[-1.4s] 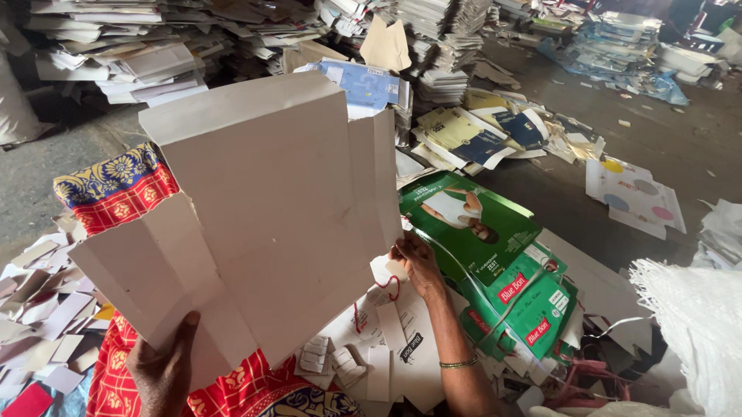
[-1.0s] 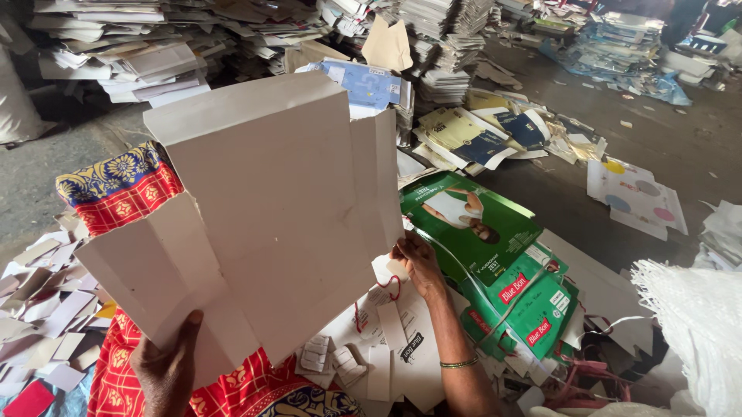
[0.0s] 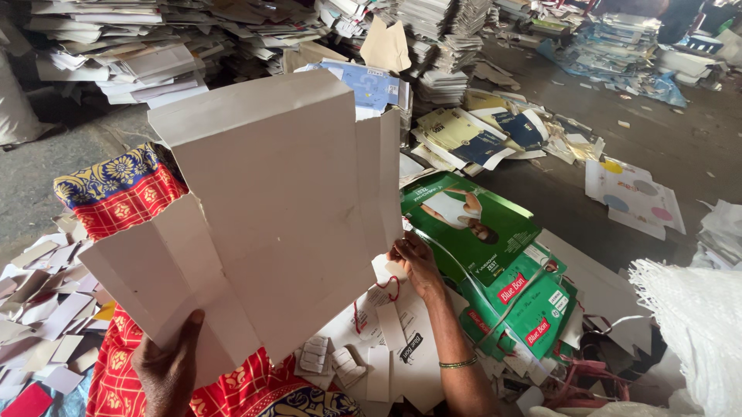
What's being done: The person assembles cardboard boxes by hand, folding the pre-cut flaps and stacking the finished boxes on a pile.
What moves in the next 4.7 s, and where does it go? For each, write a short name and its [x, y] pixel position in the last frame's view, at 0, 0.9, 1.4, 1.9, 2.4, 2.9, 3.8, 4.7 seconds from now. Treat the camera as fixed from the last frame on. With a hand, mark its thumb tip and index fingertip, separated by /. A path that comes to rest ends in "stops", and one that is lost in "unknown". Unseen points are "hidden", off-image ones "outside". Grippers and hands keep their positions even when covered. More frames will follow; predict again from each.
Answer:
large white flattened cardboard box: [269, 226] [231, 207] [247, 212] [245, 213] [238, 207] [248, 211] [262, 231] [285, 266]
left hand: [195, 317]/[188, 308] [182, 317]/[166, 308] [191, 318]/[178, 311] [188, 318]/[178, 310] [181, 317]/[167, 311] [186, 318]/[174, 313] [169, 328]/[173, 309] [183, 331]/[207, 312]
right hand: [398, 245]/[399, 237] [399, 244]/[396, 244] [398, 245]/[396, 244] [398, 245]/[394, 244] [398, 246]/[395, 244] [398, 246]/[394, 243] [401, 237]/[396, 239] [406, 246]/[377, 210]

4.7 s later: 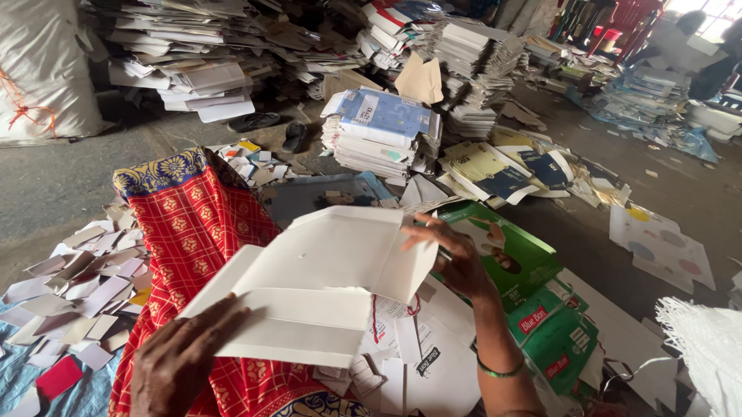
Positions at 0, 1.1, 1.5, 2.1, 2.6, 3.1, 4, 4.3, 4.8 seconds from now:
large white flattened cardboard box: [319, 272] [319, 240] [298, 270] [299, 270] [301, 264] [304, 267] [312, 267] [308, 271] [315, 258]
left hand: [219, 325]/[243, 309] [169, 308]/[110, 275] [172, 311]/[121, 288] [170, 331]/[147, 310] [175, 343]/[165, 314] [178, 345]/[178, 327] [186, 333]/[188, 325] [187, 337]/[190, 331] [177, 333]/[176, 314]
right hand: [435, 262]/[408, 227] [432, 246]/[423, 238] [423, 259]/[422, 255] [420, 265]/[419, 258] [425, 259]/[425, 254] [430, 262]/[430, 252] [433, 276]/[431, 259] [427, 273]/[426, 264] [426, 269]/[424, 261]

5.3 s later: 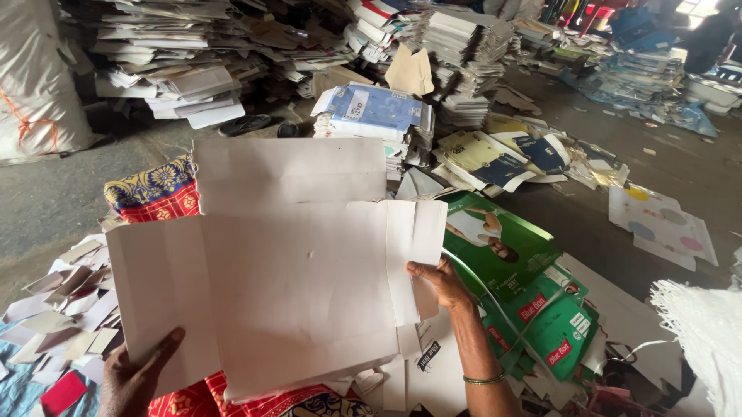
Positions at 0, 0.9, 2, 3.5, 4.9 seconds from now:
large white flattened cardboard box: [297, 269] [307, 184] [82, 228] outside hidden
left hand: [175, 335]/[175, 325] [265, 318]/[266, 298] [72, 356]/[78, 345] unknown
right hand: [412, 266]/[409, 260] [393, 254]/[394, 253] [365, 285]/[355, 267] [341, 281]/[331, 278] [328, 313]/[319, 308]

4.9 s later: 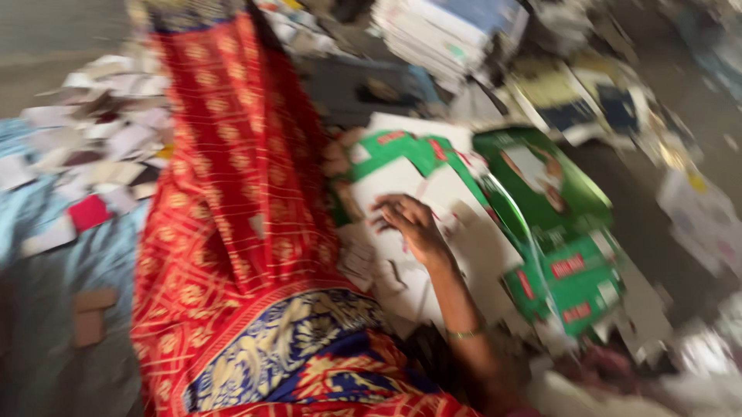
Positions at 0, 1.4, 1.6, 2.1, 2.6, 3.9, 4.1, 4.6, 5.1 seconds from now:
green-edged white carton: [385, 180] [385, 180] [385, 180] [437, 182] [661, 151] [527, 195] [523, 190] [531, 179] [426, 165]
green and white carton with red string: [452, 237] [452, 237] [452, 237] [523, 226] [672, 158] [548, 220] [545, 220] [540, 215] [540, 215]
left hand: [228, 145]/[196, 113] [290, 188]/[275, 156] [276, 189]/[261, 158] [381, 225]/[378, 196] [358, 212]/[362, 200] [350, 214]/[356, 204] [351, 213]/[357, 203] [348, 205]/[353, 197] [356, 182]/[348, 160]
right hand: [387, 212]/[378, 203] [496, 207]/[511, 188] [489, 209]/[503, 190] [522, 206]/[526, 198] outside [456, 231]/[479, 177] [446, 231]/[466, 176] [472, 191]/[489, 158] [371, 233]/[364, 217]

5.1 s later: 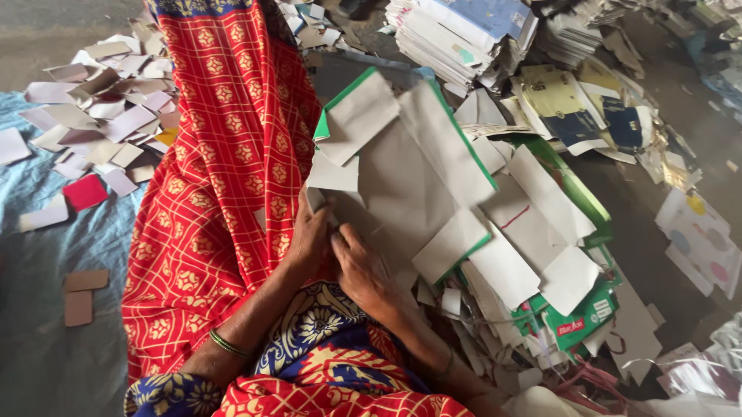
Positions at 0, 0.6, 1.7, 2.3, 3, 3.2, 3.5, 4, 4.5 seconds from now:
green-edged white carton: [397, 180] [416, 200] [368, 191] [359, 178] [415, 178] [394, 157] [373, 102] [359, 101] [381, 137]
left hand: [329, 202]/[319, 180] [334, 202]/[327, 164] [295, 192]/[295, 187] [274, 188]/[275, 179] [308, 204]/[293, 162] [295, 191]/[280, 153] [277, 187]/[228, 151] [277, 178]/[248, 190] [289, 197]/[289, 182]
right hand: [347, 252]/[338, 237] [377, 182]/[351, 160] [417, 168]/[409, 160] [416, 214]/[410, 206] [467, 180]/[475, 169] [463, 170]/[476, 157] [458, 134]/[470, 140] [376, 196]/[390, 174] [425, 179]/[432, 170]

